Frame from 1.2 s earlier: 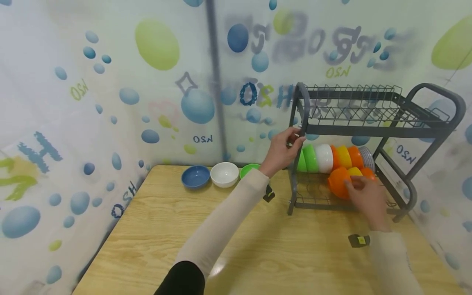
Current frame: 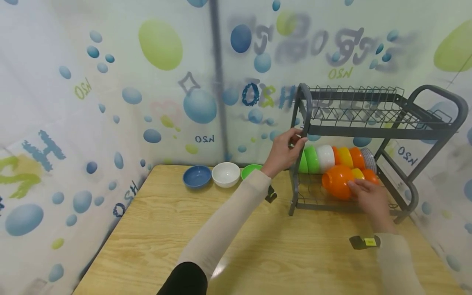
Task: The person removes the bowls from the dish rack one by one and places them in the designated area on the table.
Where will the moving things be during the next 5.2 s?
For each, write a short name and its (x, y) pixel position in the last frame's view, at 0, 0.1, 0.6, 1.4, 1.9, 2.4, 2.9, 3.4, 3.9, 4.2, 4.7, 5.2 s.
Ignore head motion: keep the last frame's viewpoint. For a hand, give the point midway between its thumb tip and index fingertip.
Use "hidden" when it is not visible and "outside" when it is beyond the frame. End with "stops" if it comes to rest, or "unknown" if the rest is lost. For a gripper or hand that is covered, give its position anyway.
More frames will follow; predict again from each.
orange bowl: (339, 182) (337, 181) (333, 177) (329, 175) (318, 179) (302, 185) (290, 194) (274, 184) (246, 179) (225, 179) (203, 185) (193, 197)
left hand: (303, 137) (303, 137) (303, 138) (296, 142) (291, 160) (287, 196) (278, 210) (264, 201) (239, 193) (220, 193) (201, 200) (192, 212)
right hand: (347, 180) (346, 179) (342, 178) (336, 181) (325, 189) (306, 198) (291, 207) (288, 192) (302, 161) (301, 148) (297, 143) (297, 143)

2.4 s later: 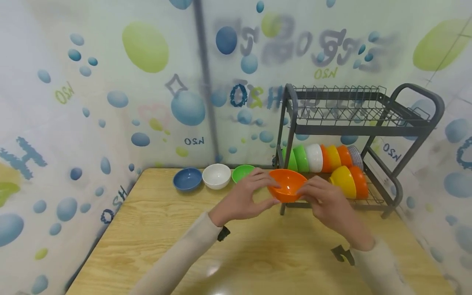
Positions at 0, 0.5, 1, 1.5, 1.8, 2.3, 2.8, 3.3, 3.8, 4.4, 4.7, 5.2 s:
orange bowl: (287, 185) (275, 194) (261, 184) (234, 180) (214, 181) (192, 188) (183, 201) (181, 203) stops
left hand: (276, 195) (267, 210) (254, 201) (229, 194) (210, 195) (192, 203) (183, 215) (180, 218) (182, 215) (198, 198) (210, 192) (240, 178)
right hand: (295, 197) (280, 206) (277, 192) (290, 160) (289, 148) (285, 143) stops

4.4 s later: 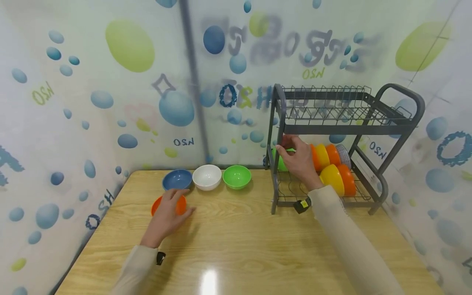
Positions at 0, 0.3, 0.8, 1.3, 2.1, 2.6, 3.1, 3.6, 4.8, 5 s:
yellow bowl: (332, 179) (332, 179) (332, 179) (332, 179) (332, 179) (332, 179) (329, 179) (328, 180) (321, 176) (320, 174)
left hand: (188, 200) (200, 193) (230, 179) (253, 157) (273, 134) (280, 138) stops
right hand: (275, 144) (274, 144) (275, 143) (275, 143) (290, 157) (322, 163) (334, 173) (336, 180) (329, 176) (328, 175)

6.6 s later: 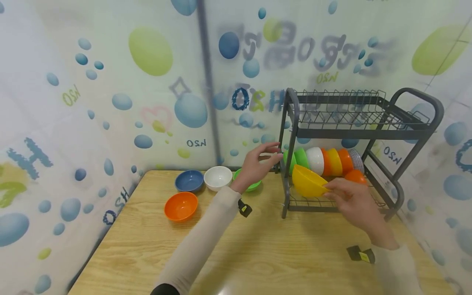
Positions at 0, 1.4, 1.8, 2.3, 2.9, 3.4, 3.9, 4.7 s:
yellow bowl: (308, 182) (275, 198) (265, 187) (245, 182) (230, 191) (220, 199) (218, 203) (214, 202)
left hand: (277, 150) (270, 214) (261, 204) (244, 197) (229, 205) (220, 214) (217, 220) (225, 213)
right hand: (320, 194) (282, 210) (281, 199) (289, 172) (285, 143) stops

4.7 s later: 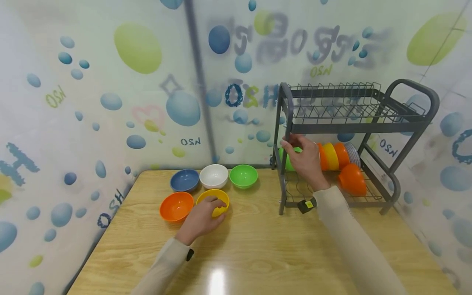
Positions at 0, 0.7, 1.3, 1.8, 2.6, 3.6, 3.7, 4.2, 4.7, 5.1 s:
orange bowl: (353, 180) (353, 180) (353, 180) (353, 180) (353, 180) (350, 179) (349, 179) (350, 179) (346, 178) (335, 179)
left hand: (222, 212) (238, 185) (262, 155) (281, 136) (287, 138) stops
right hand: (279, 141) (279, 140) (281, 140) (295, 149) (350, 160) (359, 176) (359, 177) (359, 177) (354, 175) (341, 176)

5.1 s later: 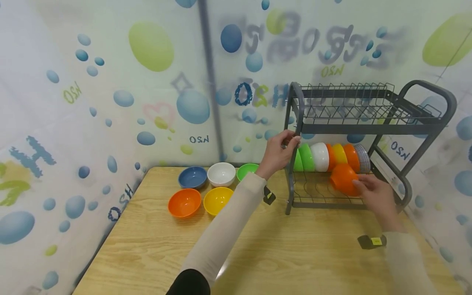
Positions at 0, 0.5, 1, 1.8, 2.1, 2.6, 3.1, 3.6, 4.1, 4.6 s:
orange bowl: (345, 180) (328, 179) (316, 178) (296, 181) (286, 186) (276, 193) (268, 187) (247, 175) (221, 172) (198, 177)
left hand: (296, 138) (296, 138) (296, 138) (284, 173) (281, 194) (273, 209) (266, 203) (244, 190) (220, 186) (199, 191)
right hand: (351, 178) (334, 181) (323, 186) (303, 192) (293, 197) (282, 203) (280, 194) (290, 160) (294, 142) (292, 139)

